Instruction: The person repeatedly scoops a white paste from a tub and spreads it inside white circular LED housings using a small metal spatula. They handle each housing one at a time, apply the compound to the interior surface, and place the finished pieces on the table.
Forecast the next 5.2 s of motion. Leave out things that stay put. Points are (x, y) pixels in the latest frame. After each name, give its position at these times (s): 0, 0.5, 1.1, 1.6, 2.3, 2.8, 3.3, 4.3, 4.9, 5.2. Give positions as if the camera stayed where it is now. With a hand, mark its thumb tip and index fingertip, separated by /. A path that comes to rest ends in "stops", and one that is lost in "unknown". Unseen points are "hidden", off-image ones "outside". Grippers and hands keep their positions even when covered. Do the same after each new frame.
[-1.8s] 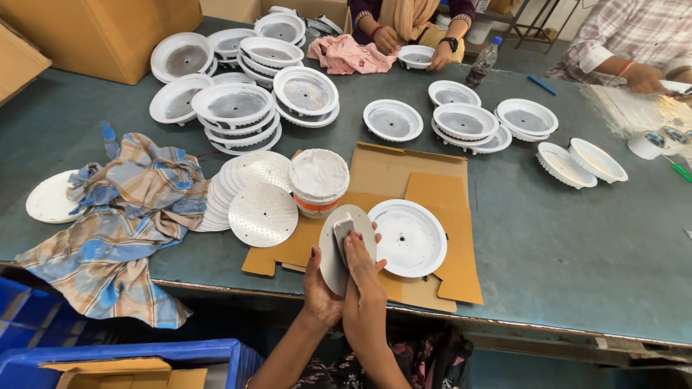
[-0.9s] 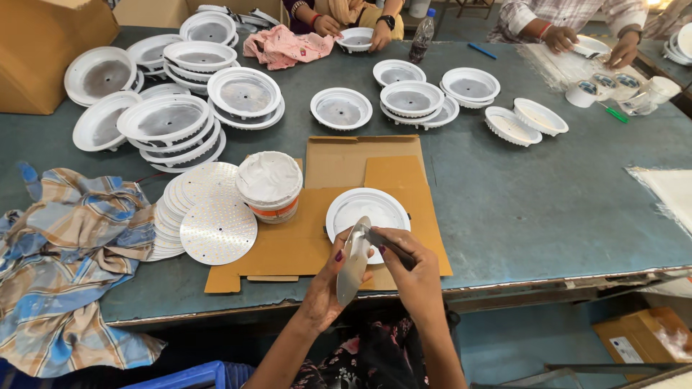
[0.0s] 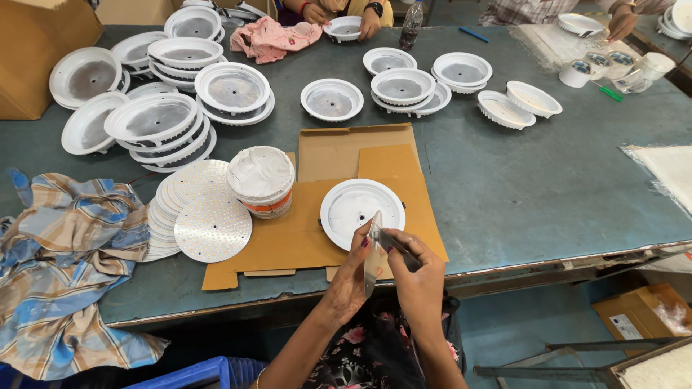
small metal spatula: (398, 249) (399, 277) (416, 253) (418, 252) (427, 253) (438, 236) (419, 248) (427, 240) (514, 213) (507, 219)
round LED board disc: (372, 254) (378, 244) (389, 243) (392, 229) (406, 231) (403, 224) (395, 223) (407, 215) (395, 198) (387, 207)
white circular LED housing: (362, 215) (362, 215) (362, 215) (362, 215) (362, 215) (362, 215) (362, 215) (362, 215) (362, 215) (383, 209)
left hand: (364, 240)/(377, 221) (352, 212)/(394, 221) (362, 212)/(399, 216) (378, 222)/(390, 206) (404, 232)/(401, 200) (405, 239)/(396, 198) (380, 225)/(393, 206) (408, 225)/(399, 187) (413, 218)/(396, 183) (399, 221)/(380, 190)
right hand: (392, 250)/(386, 231) (395, 274)/(386, 264) (424, 257)/(411, 242) (417, 254)/(412, 242) (421, 257)/(418, 244) (433, 235)/(429, 228) (417, 252)/(412, 239) (420, 239)/(420, 233) (513, 211)/(513, 211) (507, 218)/(507, 217)

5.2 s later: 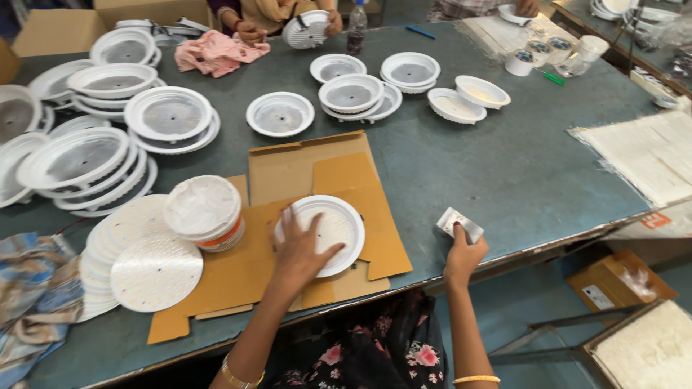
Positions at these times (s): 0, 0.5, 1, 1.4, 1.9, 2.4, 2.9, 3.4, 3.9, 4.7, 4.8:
small metal spatula: (460, 226) (452, 225) (458, 228) (468, 222) (467, 215) (469, 214) (470, 214) (467, 211) stops
round LED board disc: (327, 232) (322, 229) (397, 168) (434, 144) (450, 132) (470, 123) (490, 112) (487, 102) stops
white circular LED housing: (322, 234) (328, 226) (409, 166) (445, 140) (455, 129) (473, 120) (492, 110) (487, 102) stops
white circular LED housing: (351, 93) (351, 93) (351, 93) (351, 93) (351, 93) (351, 93) (351, 93) (351, 93) (351, 93) (381, 75) (391, 76)
left hand: (341, 247)/(316, 213) (300, 243)/(287, 231) (386, 172)/(377, 167) (431, 148)/(421, 139) (445, 129)/(432, 121) (464, 123)/(458, 115) (493, 114)/(477, 101) (500, 104)/(488, 90) (392, 109)/(395, 112) (392, 70)/(381, 72) (396, 70)/(386, 81)
right hand: (459, 225)/(459, 223) (453, 225)/(452, 226) (459, 227)/(458, 222) (469, 220)/(467, 216) (469, 216)/(467, 212) (467, 214)/(467, 210) (470, 213)/(469, 209) (466, 210)/(466, 206) stops

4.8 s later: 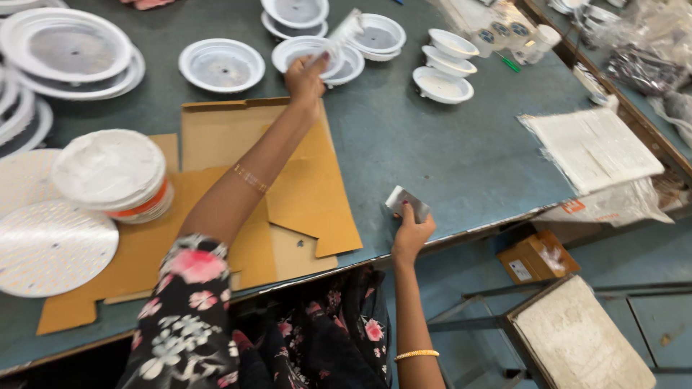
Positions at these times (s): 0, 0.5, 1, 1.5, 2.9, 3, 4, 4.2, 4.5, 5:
small metal spatula: (407, 204) (358, 151) (126, 168) (94, 167) (262, 227) (247, 233) (274, 255) (290, 228) (276, 226) (233, 269)
white circular LED housing: (337, 39) (259, 238) (263, 236) (253, 244) (249, 248) (250, 248) (248, 255) (247, 258) (246, 262) (250, 255)
left hand: (334, 31)/(322, 43) (207, 252)/(213, 235) (207, 237)/(206, 211) (193, 245)/(200, 220) (183, 240)/(202, 227) (182, 234)/(207, 224) (196, 236)/(216, 213) (198, 241)/(219, 213) (212, 248)/(230, 217) (222, 228)/(242, 206)
right hand: (408, 203)/(408, 203) (359, 156)/(363, 146) (135, 165)/(122, 172) (103, 176)/(72, 147) (265, 233)/(257, 212) (254, 251)/(242, 225) (283, 266)/(281, 251) (290, 229)/(293, 225) (271, 230)/(273, 225) (238, 280)/(220, 256)

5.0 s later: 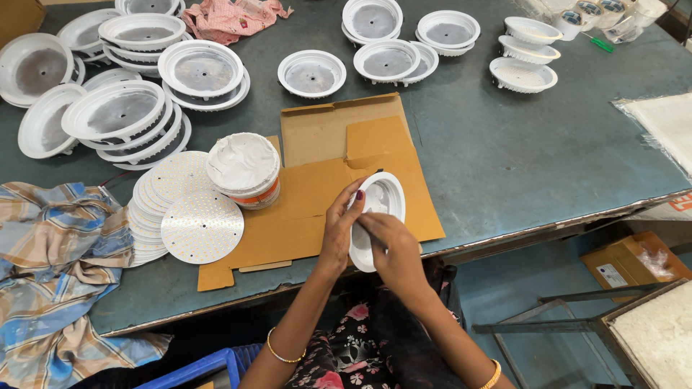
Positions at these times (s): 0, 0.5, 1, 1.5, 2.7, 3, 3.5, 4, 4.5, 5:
small metal spatula: (370, 227) (384, 222) (380, 253) (386, 217) (385, 216) (366, 217) (375, 209) (349, 264) (356, 269) (366, 263)
white circular LED housing: (375, 220) (372, 219) (373, 225) (368, 229) (363, 237) stops
left hand: (361, 195)/(368, 182) (355, 188)/(364, 178) (351, 204)/(357, 188) (349, 215)/(350, 194) (343, 234)/(340, 208) (344, 235)/(342, 208) (336, 228)/(340, 203) (330, 216)/(339, 197) (334, 216)/(340, 196) (335, 218)/(339, 199)
right hand: (373, 236)/(361, 215) (402, 235)/(390, 223) (380, 257)/(378, 245) (389, 218)/(382, 207) (380, 212)/(385, 218) (359, 219)/(366, 213) (367, 212)/(374, 210) (362, 276)/(350, 255) (359, 272)/(350, 252) (365, 264)/(360, 246)

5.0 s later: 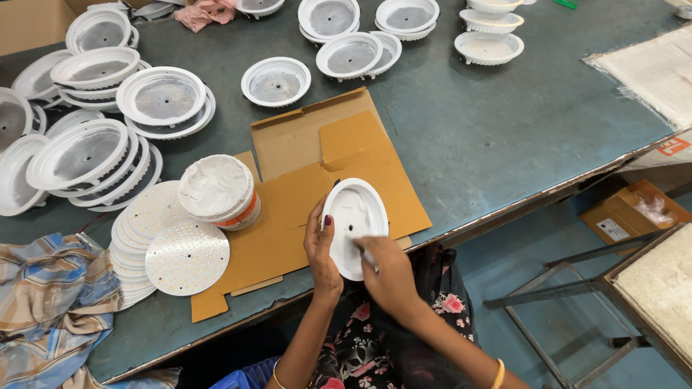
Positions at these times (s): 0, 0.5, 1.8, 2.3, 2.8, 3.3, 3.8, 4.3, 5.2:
small metal spatula: (367, 256) (364, 232) (380, 217) (383, 217) (387, 217) (370, 189) (220, 179) (223, 178) (215, 165)
white circular LED housing: (355, 229) (345, 235) (341, 202) stops
round LED board disc: (187, 256) (187, 256) (187, 256) (187, 256) (187, 256) (187, 256) (190, 246) (166, 261) (161, 267)
left hand: (328, 218)/(329, 198) (326, 232)/(322, 209) (392, 276)/(392, 255) outside outside (351, 315)/(297, 280) (244, 243)/(158, 232) (205, 246)/(110, 264) (132, 293)/(150, 250)
right hand: (365, 258)/(358, 241) (366, 246)/(366, 226) (377, 219)/(375, 206) (380, 220)/(378, 207) (383, 216)/(380, 207) (367, 192)/(367, 183) (229, 181)/(218, 181) (232, 183)/(205, 168) (218, 180)/(213, 147)

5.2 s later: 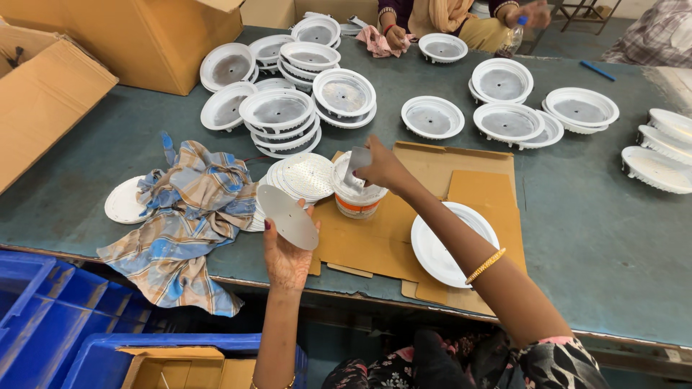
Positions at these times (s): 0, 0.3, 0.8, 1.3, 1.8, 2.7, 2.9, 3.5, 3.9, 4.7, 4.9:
small metal spatula: (360, 161) (361, 166) (361, 210) (393, 260) (441, 245) (412, 291) (441, 254) (446, 292) (446, 295) (439, 278) (435, 297)
round LED board disc: (288, 217) (290, 217) (351, 227) (381, 238) (406, 253) (413, 258) (418, 263) (414, 263) (424, 262) (415, 252) (418, 255)
left hand: (268, 224)/(285, 200) (256, 224)/(291, 194) (316, 233)/(352, 207) (351, 247)/(394, 223) (393, 283)/(409, 231) (378, 225)/(437, 240) (386, 230)/(436, 239) (385, 240)/(424, 245) (418, 260)/(425, 236) (401, 262)/(417, 231) (405, 265)/(419, 226)
right hand: (356, 174)/(365, 147) (360, 170)/(370, 154) (371, 230)/(360, 198) (402, 280)/(392, 249) (434, 247)/(435, 243) (429, 308)/(419, 293) (461, 272)/(446, 254) (448, 295)/(439, 273) (437, 295)/(436, 281) (433, 278)/(430, 268) (430, 298)/(428, 284)

